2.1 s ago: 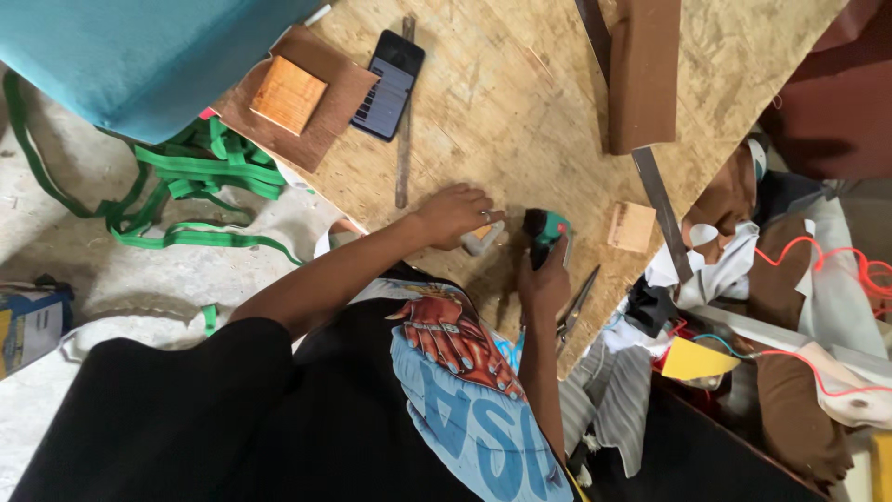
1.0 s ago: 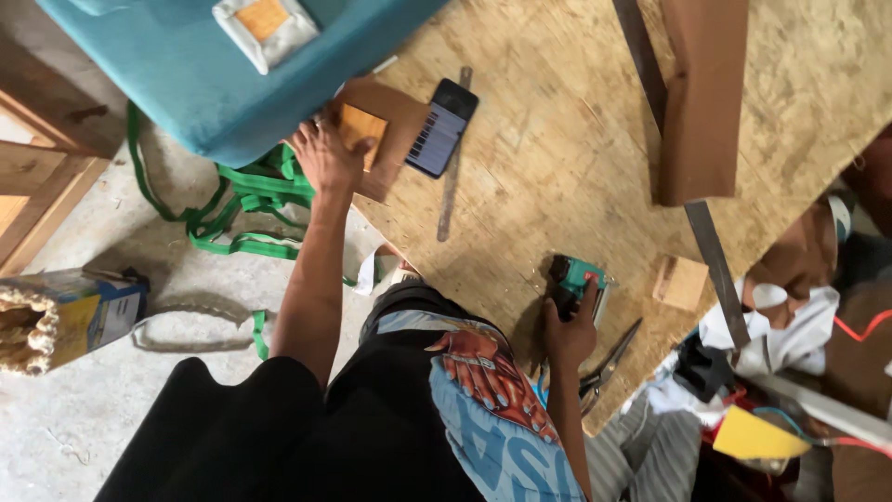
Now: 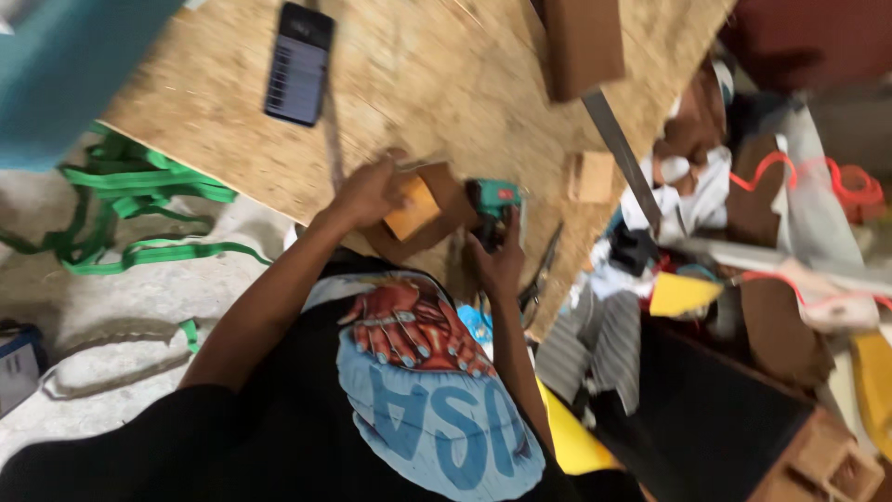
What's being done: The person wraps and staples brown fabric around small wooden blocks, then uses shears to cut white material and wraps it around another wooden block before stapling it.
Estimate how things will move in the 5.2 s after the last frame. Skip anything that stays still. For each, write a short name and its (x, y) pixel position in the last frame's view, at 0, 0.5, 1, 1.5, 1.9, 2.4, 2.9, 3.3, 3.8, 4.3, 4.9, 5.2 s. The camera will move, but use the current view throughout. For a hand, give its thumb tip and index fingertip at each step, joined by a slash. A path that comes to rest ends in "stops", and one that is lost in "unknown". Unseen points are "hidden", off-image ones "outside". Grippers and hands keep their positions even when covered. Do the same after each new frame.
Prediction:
wooden block with brown fabric cover: (410, 206) (424, 204) (428, 204) (435, 203) (434, 209) (412, 213) (428, 214) (422, 214) (415, 172) (415, 178) (419, 166) (434, 186)
green pneumatic staple gun: (493, 209) (504, 216) (504, 216) (505, 202) (491, 199) (453, 204) (494, 190) (517, 188) (517, 188) (517, 188) (482, 162) (514, 176)
left hand: (410, 201)/(402, 158) (411, 177)/(406, 171) (418, 192)/(418, 188) (413, 227)/(430, 183) (424, 243)/(430, 190) (398, 247)/(398, 195) (419, 227)/(410, 193) (411, 223)/(408, 199) (401, 188)/(418, 156) (397, 186)/(403, 160) (397, 188)/(417, 133) (406, 202)/(429, 169)
right hand: (470, 239)/(516, 207) (410, 234)/(447, 181) (409, 234)/(452, 185) (488, 232)/(517, 206) (485, 209)/(482, 235) (447, 222)/(452, 244) (483, 217)/(512, 205) (454, 219)/(477, 197) (439, 194)/(442, 190) (427, 161)/(423, 153) (457, 192)/(503, 161) (493, 196)/(494, 197)

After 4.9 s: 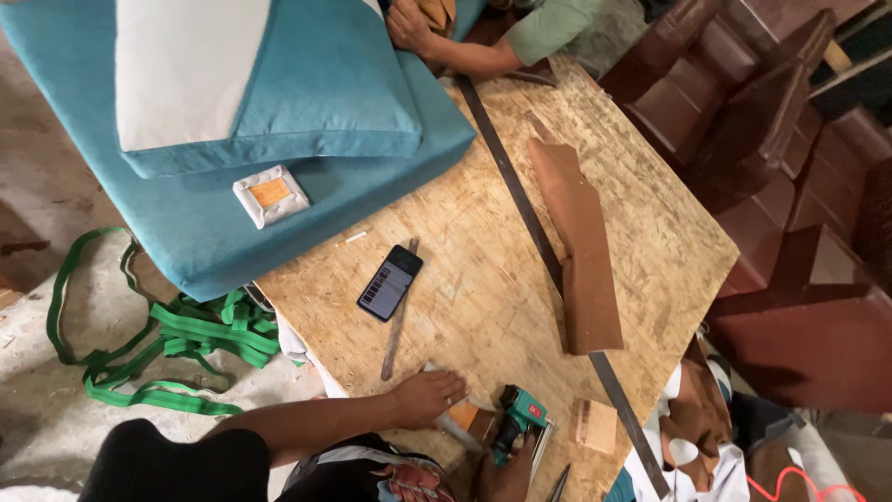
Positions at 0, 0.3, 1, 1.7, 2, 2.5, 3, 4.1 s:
wooden block with brown fabric cover: (460, 414) (468, 436) (466, 436) (474, 440) (469, 433) (478, 449) (488, 443) (455, 464)
green pneumatic staple gun: (521, 420) (544, 440) (540, 429) (564, 459) (534, 448) (559, 467) (553, 487) (553, 487)
left hand: (436, 428)/(466, 386) (439, 445)/(468, 419) (444, 442)/(472, 423) (452, 414)/(470, 387) (456, 411)/(470, 394) (465, 436)/(480, 411) (480, 469)/(491, 411) (442, 455)/(466, 453)
right hand: (486, 449)/(531, 431) (518, 462)/(519, 464) (502, 450)/(498, 473) (529, 474)/(525, 497) (494, 461)/(495, 471) (521, 481)/(546, 480) (485, 471)/(491, 459) (467, 474)/(470, 461)

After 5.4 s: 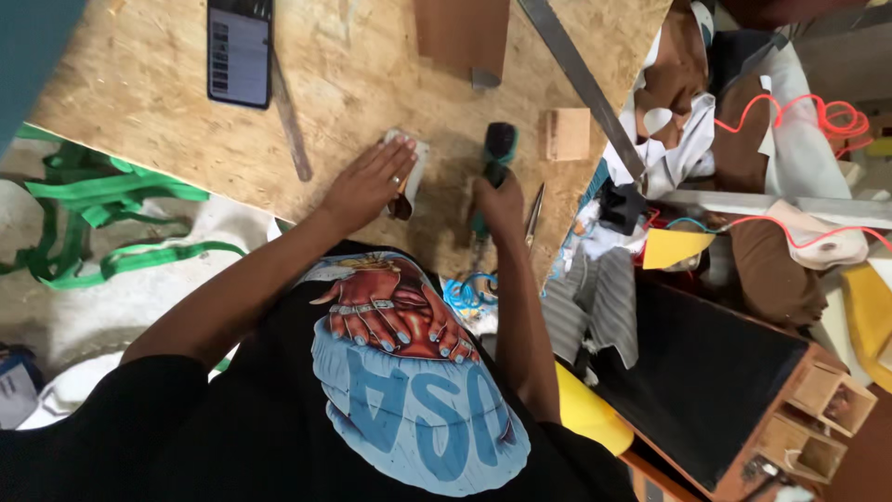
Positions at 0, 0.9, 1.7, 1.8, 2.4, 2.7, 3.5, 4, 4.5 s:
wooden block with brown fabric cover: (403, 173) (402, 175) (395, 201) (395, 206) (421, 193) (418, 200) (412, 225) (406, 215) (390, 206)
green pneumatic staple gun: (496, 156) (434, 146) (482, 167) (491, 169) (529, 182) stops
left hand: (388, 182)/(411, 153) (391, 197)/(408, 167) (393, 198)/(394, 148) (400, 203)/(390, 171) (396, 207)/(400, 179) (386, 194)/(399, 179) (387, 232)/(403, 210) (385, 211)/(415, 201) (378, 239)/(407, 171)
right hand: (479, 179)/(489, 172) (434, 164)/(441, 182) (455, 195)/(490, 166) (459, 200)/(490, 173) (429, 210)/(428, 195) (444, 213)/(433, 205) (425, 231)/(420, 214) (421, 219)/(417, 203) (413, 192)/(404, 181)

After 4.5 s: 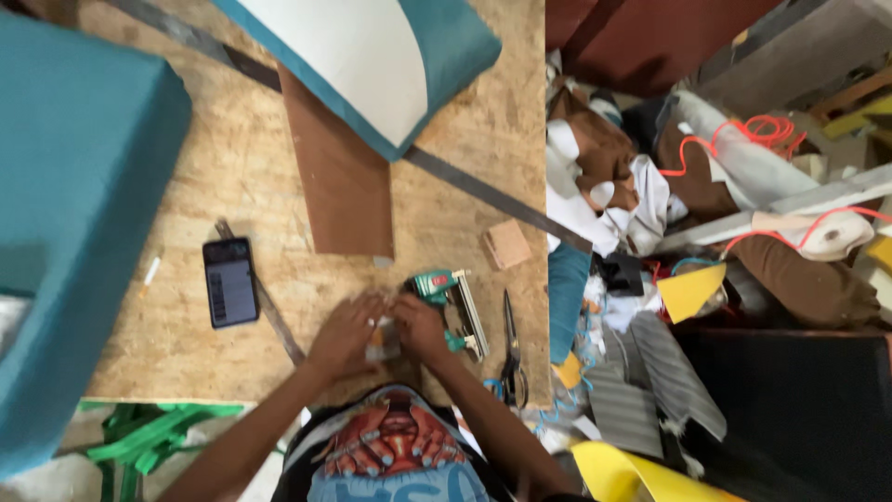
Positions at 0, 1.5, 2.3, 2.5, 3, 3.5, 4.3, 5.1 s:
wooden block with brown fabric cover: (381, 335) (389, 313) (388, 310) (384, 312) (124, 230) hidden hidden hidden
green pneumatic staple gun: (446, 303) (403, 295) (413, 305) (449, 290) (454, 308) stops
large brown fabric sheet with white backing: (341, 174) (341, 174) (341, 174) (341, 174) (341, 174) (341, 174) (428, 97) (353, 167)
square wooden block: (506, 244) (506, 244) (506, 244) (506, 244) (506, 244) (506, 244) (528, 238) (503, 224)
left hand: (376, 367)/(386, 301) (381, 336)/(392, 315) (381, 344)/(389, 329) (379, 347)/(388, 322) (218, 284)/(189, 254) (160, 295)/(131, 274) (368, 182)/(359, 207) (420, 296)/(425, 295)
right hand: (398, 317)/(388, 309) (417, 306)/(439, 326) (423, 316)/(439, 332) (453, 311)/(467, 302) (453, 334)/(463, 305) (513, 265)/(529, 246) (506, 255)/(538, 235) (432, 343)/(424, 260)

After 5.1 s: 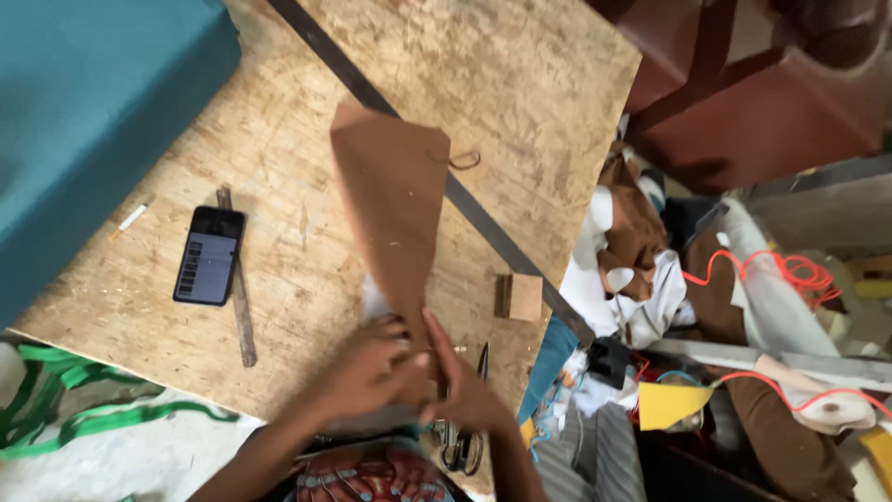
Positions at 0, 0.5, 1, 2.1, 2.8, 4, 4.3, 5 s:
large brown fabric sheet with white backing: (394, 223) (545, 334) (406, 224) (438, 211) (439, 199) stops
square wooden block: (523, 297) (523, 297) (523, 297) hidden (348, 235) (360, 236) (347, 247) (347, 247)
large metal shears: (470, 418) (470, 418) (470, 418) (470, 418) hidden (498, 376) (498, 343) (396, 272)
left hand: (421, 362)/(425, 359) (388, 273)/(401, 259) (350, 180)/(347, 132) (381, 263)/(371, 226) (335, 295)/(335, 272) (359, 263)/(352, 219) (370, 270)/(364, 250) (387, 271)/(385, 264)
right hand: (422, 418)/(433, 321) (670, 341)/(678, 328) (557, 208)/(566, 194) (550, 302)/(599, 283) (372, 255)/(344, 216) (497, 419)/(503, 408) (505, 393)/(502, 393) (413, 323)/(404, 338)

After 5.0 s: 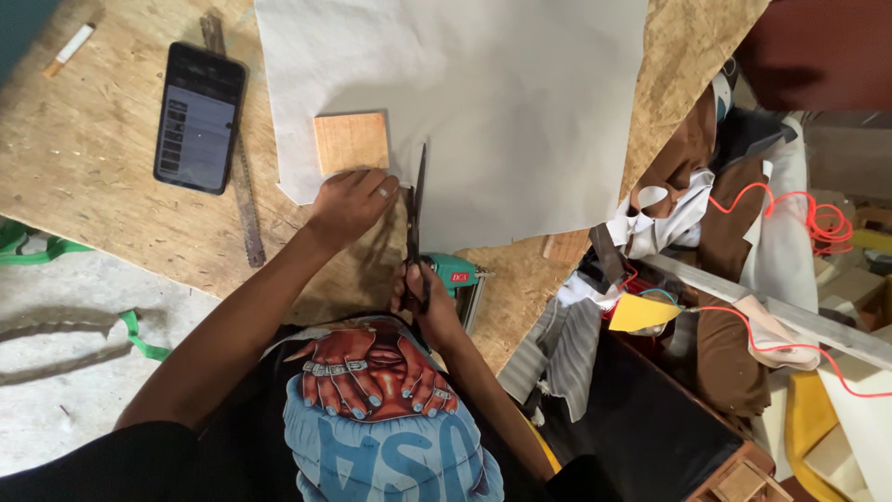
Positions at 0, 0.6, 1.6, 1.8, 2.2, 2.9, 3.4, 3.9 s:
large brown fabric sheet with white backing: (467, 105) (465, 106) (454, 99) (445, 94) (443, 106) (431, 86) (465, 103) (465, 103)
square wooden block: (351, 145) (351, 145) (351, 145) (351, 145) (351, 145) (351, 145) (351, 145) (334, 193)
large metal shears: (415, 230) (418, 194) (382, 130) (390, 144) (407, 131) (335, 82) (271, 99) (553, 230)
small white fabric square: hidden hidden hidden hidden hidden hidden (310, 149) (339, 186)
left hand: (391, 193)/(391, 184) (388, 195)/(392, 182) (377, 198)/(384, 184) (368, 202)/(377, 184) (344, 226)/(350, 213) (346, 225)/(353, 209) (339, 227)/(351, 207) (305, 256)/(312, 239)
right hand: (415, 265)/(400, 274) (427, 238)/(428, 254) (399, 171)/(409, 187) (428, 192)/(432, 202) (469, 197)/(485, 182) (433, 162)/(449, 145) (386, 149)/(416, 122) (548, 247)/(548, 253)

